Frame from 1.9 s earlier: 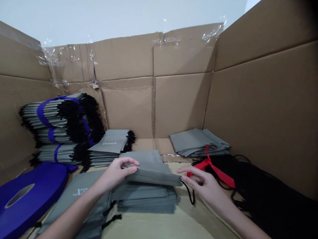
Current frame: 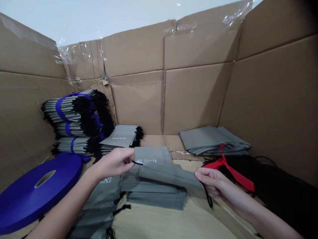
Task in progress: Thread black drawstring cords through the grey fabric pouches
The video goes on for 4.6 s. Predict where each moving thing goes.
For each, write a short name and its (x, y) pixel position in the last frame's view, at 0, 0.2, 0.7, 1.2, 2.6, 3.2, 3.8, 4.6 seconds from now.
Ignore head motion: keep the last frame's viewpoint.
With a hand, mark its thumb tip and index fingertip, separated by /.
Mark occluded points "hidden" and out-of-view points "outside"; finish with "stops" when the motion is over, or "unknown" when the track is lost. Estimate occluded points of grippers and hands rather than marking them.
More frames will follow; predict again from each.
grey fabric pouch: (169, 177) (169, 177) (172, 174) (166, 172) outside outside outside (153, 206)
black drawstring cord: (208, 197) (207, 196) (209, 190) (201, 190) hidden outside (200, 235) (191, 203)
black drawstring cord: hidden hidden hidden hidden hidden (160, 176) (129, 175) (119, 176)
left hand: (129, 162)/(130, 164) (125, 159)/(126, 162) (135, 162)/(141, 157) (138, 159)/(138, 160) (221, 193)/(215, 189) (148, 149)/(145, 157) (114, 173)/(120, 174) (113, 160)/(114, 163)
right hand: (193, 171)/(207, 182) (195, 172)/(207, 182) (196, 169)/(209, 180) (190, 170)/(198, 181) outside/(187, 238) (193, 236)/(191, 231) (186, 223)/(190, 224) (183, 179)/(187, 190)

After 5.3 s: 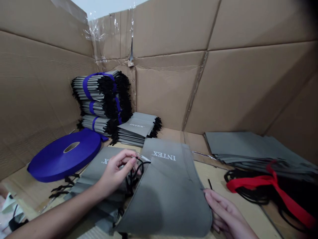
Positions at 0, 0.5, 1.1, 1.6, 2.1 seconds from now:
black drawstring cord: (137, 169) (133, 175) stops
long metal threading needle: (146, 159) (141, 164) stops

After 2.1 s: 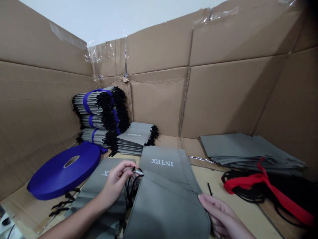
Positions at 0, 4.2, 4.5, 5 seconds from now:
grey fabric pouch: (168, 210) (150, 203) (152, 201) (153, 203)
black drawstring cord: (210, 190) (200, 205) (196, 202) (197, 205)
black drawstring cord: (131, 183) (180, 174) (177, 171) (177, 170)
long metal threading needle: (139, 173) (227, 177) (226, 182) (221, 181)
left hand: (134, 169)/(136, 169) (134, 166)/(124, 171) stops
right hand: (198, 195)/(201, 207) (293, 191)/(268, 180) (300, 193)/(271, 183) (296, 194)/(266, 183)

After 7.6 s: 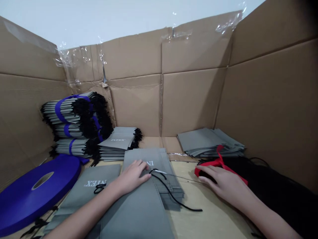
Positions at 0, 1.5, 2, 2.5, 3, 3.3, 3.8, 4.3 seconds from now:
grey fabric pouch: (137, 211) (132, 207) (133, 209) (134, 212) (134, 210) (137, 209) stops
black drawstring cord: (176, 200) (155, 182) (155, 184) (155, 185) (157, 183) (157, 181) hidden hidden
black drawstring cord: (158, 172) (151, 166) (153, 168) (154, 170) (155, 165) (154, 164) (151, 164) (151, 165)
long metal threading needle: (184, 178) (212, 177) (227, 181) (234, 181) (234, 188) (232, 191) (221, 199) (224, 185)
left hand: (151, 174)/(148, 172) (144, 168)/(145, 171) (144, 170)/(143, 174) (142, 170)/(137, 179) (142, 167)/(136, 164) (141, 164)/(135, 165) (140, 163)/(139, 166) (139, 162)/(145, 169)
right hand: (201, 175)/(198, 169) (156, 170)/(156, 173) (157, 171)/(156, 176) (161, 175)/(158, 181) (159, 172)/(157, 177) (157, 171)/(156, 175) (154, 169)/(151, 174) (156, 171)/(154, 174)

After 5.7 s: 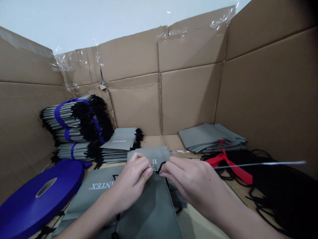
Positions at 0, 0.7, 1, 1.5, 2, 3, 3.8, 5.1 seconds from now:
grey fabric pouch: (150, 210) (148, 211) (148, 211) (142, 212) (152, 216) (147, 214) (155, 210) (158, 187)
black drawstring cord: (178, 211) (178, 212) (176, 212) (170, 213) (173, 214) (160, 190) (162, 175) (163, 155)
long metal threading needle: (236, 166) (220, 168) (223, 166) (227, 172) (232, 183) (245, 164) (180, 152) (177, 153)
left hand: (153, 168)/(154, 178) (150, 165)/(150, 175) (152, 167)/(149, 177) (153, 166)/(148, 181) (152, 171)/(153, 185) (149, 159)/(143, 173) (155, 165)/(146, 176) (155, 173)/(158, 160)
right hand: (165, 170)/(170, 178) (162, 170)/(165, 173) (176, 171)/(169, 178) (166, 173)/(161, 171) (174, 181)/(168, 188) (200, 172)/(192, 177) (199, 149)/(200, 157) (202, 149)/(186, 152)

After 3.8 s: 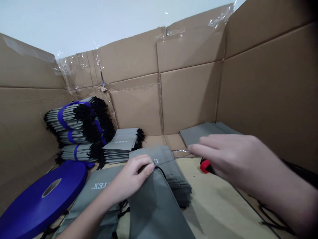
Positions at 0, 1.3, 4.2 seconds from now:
grey fabric pouch: (157, 207) (159, 186) (161, 211)
black drawstring cord: (163, 174) (164, 154) hidden
left hand: (156, 163)/(147, 175) (156, 172)/(158, 159) (158, 172)/(166, 173)
right hand: (198, 147)/(199, 155) (202, 147)/(186, 151) unknown

